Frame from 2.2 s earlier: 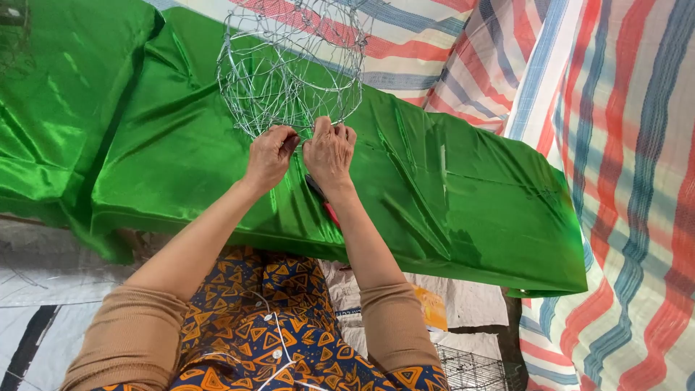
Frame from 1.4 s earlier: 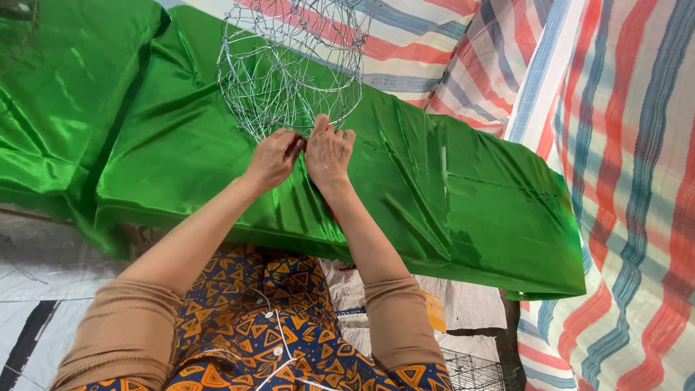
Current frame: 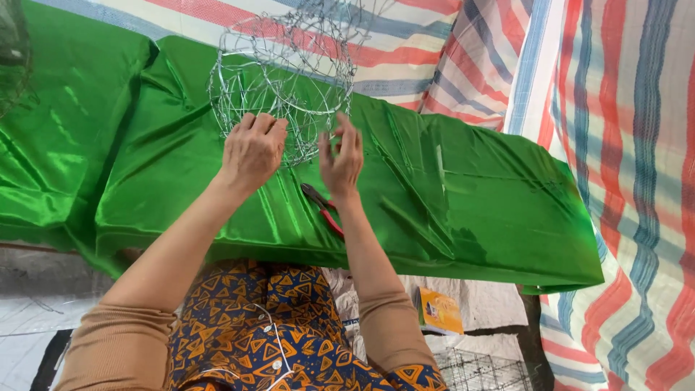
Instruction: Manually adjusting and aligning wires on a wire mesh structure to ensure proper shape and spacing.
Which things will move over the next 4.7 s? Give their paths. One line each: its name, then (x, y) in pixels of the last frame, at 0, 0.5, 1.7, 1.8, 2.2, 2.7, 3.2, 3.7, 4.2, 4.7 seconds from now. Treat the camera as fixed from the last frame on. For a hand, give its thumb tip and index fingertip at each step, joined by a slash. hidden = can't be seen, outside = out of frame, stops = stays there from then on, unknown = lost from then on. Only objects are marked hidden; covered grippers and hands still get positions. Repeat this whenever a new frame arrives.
silver wire mesh basket frame: (282, 85) (273, 83) (276, 87) (275, 86) (273, 88) (266, 85) (257, 83) (260, 85) (263, 86) (265, 93)
left hand: (282, 130)/(283, 122) (301, 114)/(294, 121) (301, 121)/(294, 116) (298, 112)/(293, 120) (284, 108)/(270, 120) (277, 95)/(270, 98) (267, 87)/(253, 103) (266, 82)/(247, 107) (272, 90)/(260, 100) (248, 114)/(253, 102)
right hand: (324, 133)/(339, 112) (305, 117)/(305, 115) (301, 120)/(300, 117) (301, 119)/(301, 119) (301, 119)/(302, 119) (304, 107)/(313, 83) (260, 135)/(263, 116) (257, 139)/(262, 120) (290, 152)/(291, 135) (290, 149)/(289, 132)

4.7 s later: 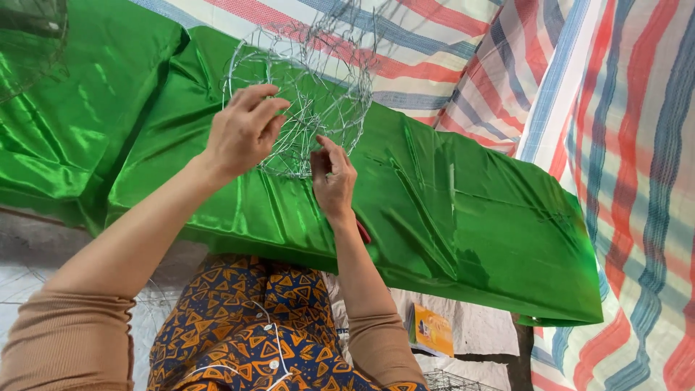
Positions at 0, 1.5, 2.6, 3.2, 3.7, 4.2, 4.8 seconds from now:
left hand: (279, 115)/(286, 103) (246, 158)/(245, 139) (251, 177)/(240, 142) (253, 181)/(242, 149) (272, 190)/(259, 156) (279, 168)/(263, 136) (277, 176)/(273, 147)
right hand: (315, 154)/(317, 137) (298, 143)/(295, 122) (296, 190)/(300, 164) (296, 193)/(302, 171) (305, 173)/(318, 166) (304, 165)/(319, 163) (299, 167)/(315, 167)

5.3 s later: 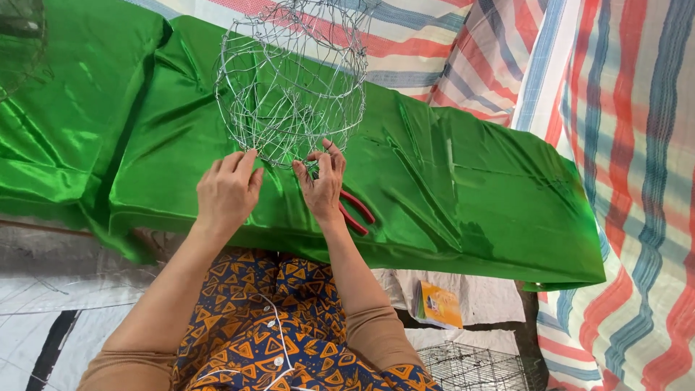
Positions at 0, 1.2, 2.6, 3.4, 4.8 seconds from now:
left hand: (259, 171)/(254, 149) (292, 151)/(274, 155) (282, 151)/(268, 139) (303, 102)/(294, 104) (291, 110)/(280, 96)
right hand: (291, 162)/(308, 159) (295, 172)/(313, 161) (290, 153)/(293, 156) (329, 94)/(348, 88) (320, 97)/(321, 73)

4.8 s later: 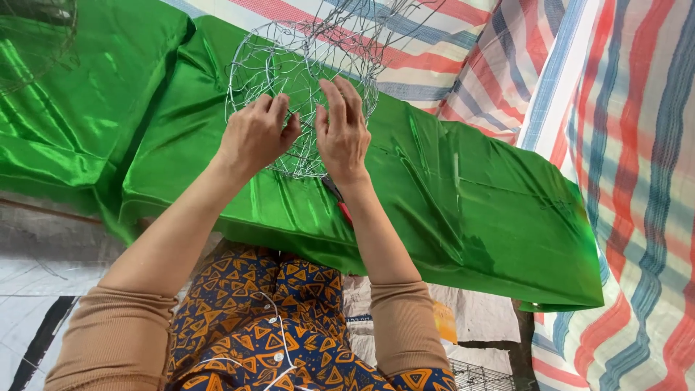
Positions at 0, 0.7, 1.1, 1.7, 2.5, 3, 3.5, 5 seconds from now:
silver wire mesh basket frame: (302, 92) (300, 92) (295, 91) (295, 89) (286, 89) (290, 88) (290, 92) (292, 97)
left hand: (293, 115)/(281, 101) (281, 107)/(283, 90) (286, 99)/(273, 105) (290, 112)/(282, 106) (342, 38)/(344, 23) (358, 44)/(344, 48) (345, 27)/(352, 31) (361, 60)/(359, 53)
right hand: (322, 104)/(324, 80) (300, 131)/(313, 109) (324, 105)/(336, 89) (332, 94)/(350, 62) (330, 83)/(346, 47) (346, 76)/(363, 48) (352, 59)/(346, 64) (386, 17)/(387, 58)

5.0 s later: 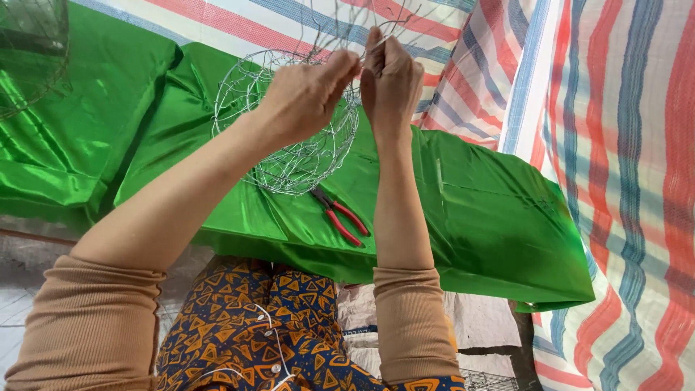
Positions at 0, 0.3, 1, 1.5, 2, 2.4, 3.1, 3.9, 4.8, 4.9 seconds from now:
silver wire mesh basket frame: (288, 111) (290, 110) (286, 108) (285, 103) (274, 101) (269, 97) (257, 76) (290, 114) (301, 116) (299, 112)
left hand: (352, 74)/(349, 67) (313, 35)/(316, 32) (321, 34)/(320, 21) (316, 79)/(315, 72) (301, 76)/(304, 63) (300, 53)/(296, 47) (272, 8)/(276, 26) (309, 82)/(318, 56) (203, 185)/(179, 149) (226, 190)/(206, 160)
right hand: (373, 33)/(375, 70) (387, 24)/(378, 54) (299, 115)/(301, 95) (304, 111)/(304, 96) (308, 111)/(305, 102) (299, 133)/(300, 119) (260, 206)/(269, 188) (307, 167)/(323, 152) (322, 175)/(328, 162) (342, 173)/(351, 159)

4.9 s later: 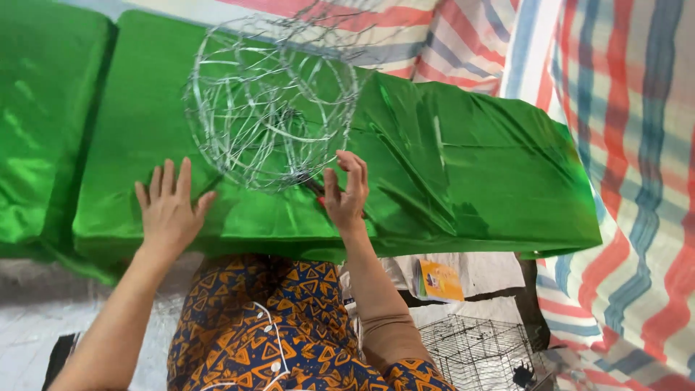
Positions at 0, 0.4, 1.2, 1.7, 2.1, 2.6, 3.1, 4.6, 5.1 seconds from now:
left hand: (211, 193)/(185, 163) (212, 197)/(192, 170) (212, 198)/(194, 174) (259, 184)/(263, 173) (267, 137)/(270, 120) (265, 127)/(256, 133) (272, 134)/(258, 127) (260, 140)/(257, 120) (257, 137)/(250, 128)
right hand: (330, 166)/(338, 150) (384, 137)/(401, 121) (370, 94)/(375, 78) (331, 142)/(331, 128) (287, 141)/(289, 124) (271, 139)/(274, 138) (279, 140)/(282, 142) (276, 140)/(279, 141) (275, 144)/(279, 145)

